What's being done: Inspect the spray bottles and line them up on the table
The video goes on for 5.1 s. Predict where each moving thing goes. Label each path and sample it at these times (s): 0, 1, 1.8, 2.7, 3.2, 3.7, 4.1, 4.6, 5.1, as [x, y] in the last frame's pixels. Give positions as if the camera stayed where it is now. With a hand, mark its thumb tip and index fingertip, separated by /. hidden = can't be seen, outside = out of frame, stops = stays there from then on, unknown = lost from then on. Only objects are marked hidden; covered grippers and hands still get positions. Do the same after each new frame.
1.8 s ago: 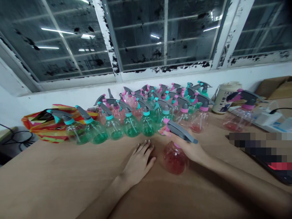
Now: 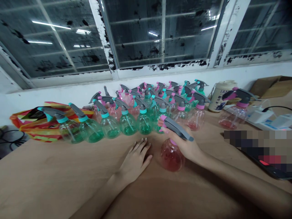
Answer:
pink spray bottle: [172, 150] [173, 151] [173, 151] [172, 153] [203, 138] [222, 115] [214, 113] stops
pink spray bottle: [235, 115] [235, 115] [235, 115] [235, 115] [235, 115] [235, 115] [235, 115] [235, 115] [258, 105]
left hand: [151, 156]/[150, 145] [151, 156]/[150, 145] [151, 156]/[151, 145] [150, 155]/[150, 144] [150, 155]/[150, 145] [150, 154]/[149, 143] [149, 153]/[149, 142] [146, 152]/[148, 141] [146, 151]/[151, 139]
right hand: [163, 131]/[160, 127] [162, 134]/[158, 125] [163, 131]/[163, 136] [167, 143]/[166, 130] [206, 131]/[202, 126] [221, 101]/[222, 105] [213, 103]/[216, 103] [249, 103]/[250, 103] [252, 97]/[252, 99]

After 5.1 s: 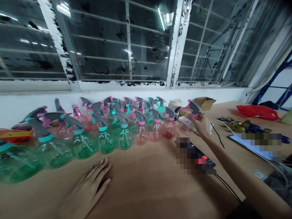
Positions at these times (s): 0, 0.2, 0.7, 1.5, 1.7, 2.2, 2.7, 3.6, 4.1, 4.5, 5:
pink spray bottle: [188, 123] [191, 129] [106, 193] [96, 206] [101, 200] [119, 175] [123, 174] stops
left hand: [106, 179]/[113, 162] [106, 180]/[113, 164] [110, 183]/[113, 170] [107, 181]/[112, 171] [106, 180]/[109, 169] [109, 180]/[108, 167] stops
right hand: [189, 116]/[190, 116] [190, 120]/[189, 118] [101, 183]/[108, 173] [97, 198]/[93, 159] [93, 185]/[87, 172] [119, 154]/[119, 151] [118, 154]/[119, 155] [120, 155]/[121, 156] [118, 156]/[116, 151] [119, 156]/[117, 148] [119, 154]/[123, 156]

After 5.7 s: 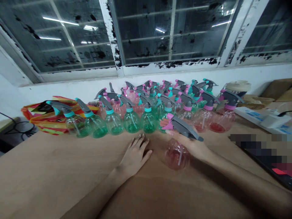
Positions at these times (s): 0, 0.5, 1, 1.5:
right hand: [169, 133]/[164, 127] [168, 132]/[172, 135] [169, 134]/[165, 127] [169, 134]/[166, 132]

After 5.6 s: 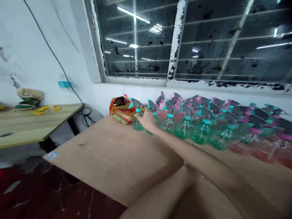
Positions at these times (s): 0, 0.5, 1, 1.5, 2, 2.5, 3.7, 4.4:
green spray bottle: [138, 120] [136, 121] [200, 138] [289, 172] outside [278, 167] [275, 166] [274, 169]
right hand: [135, 115]/[141, 107] [130, 116]/[136, 113] [201, 135]/[200, 128] [289, 166]/[278, 153] outside/[267, 140] [262, 147]/[249, 134] [255, 149]/[243, 138] [258, 148]/[249, 149]

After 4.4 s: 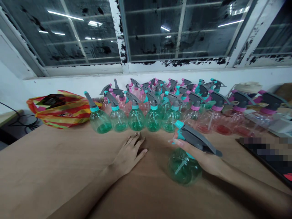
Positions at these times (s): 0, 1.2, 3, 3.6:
green spray bottle: [185, 161] [186, 160] [190, 163] [190, 163]
right hand: [175, 141]/[172, 141] [174, 143]/[174, 144] [180, 144]/[173, 142] [179, 144]/[173, 141]

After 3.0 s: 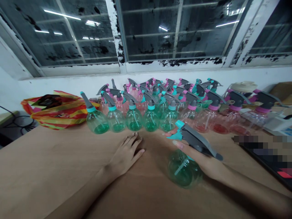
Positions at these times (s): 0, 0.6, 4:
green spray bottle: [185, 162] [185, 163] [74, 123]
green spray bottle: [96, 119] [96, 119] [91, 147]
left hand: [144, 150]/[142, 139] [144, 150]/[141, 139] [61, 149]/[66, 139]
right hand: [176, 144]/[169, 141] [175, 144]/[169, 141] [80, 150]/[97, 133]

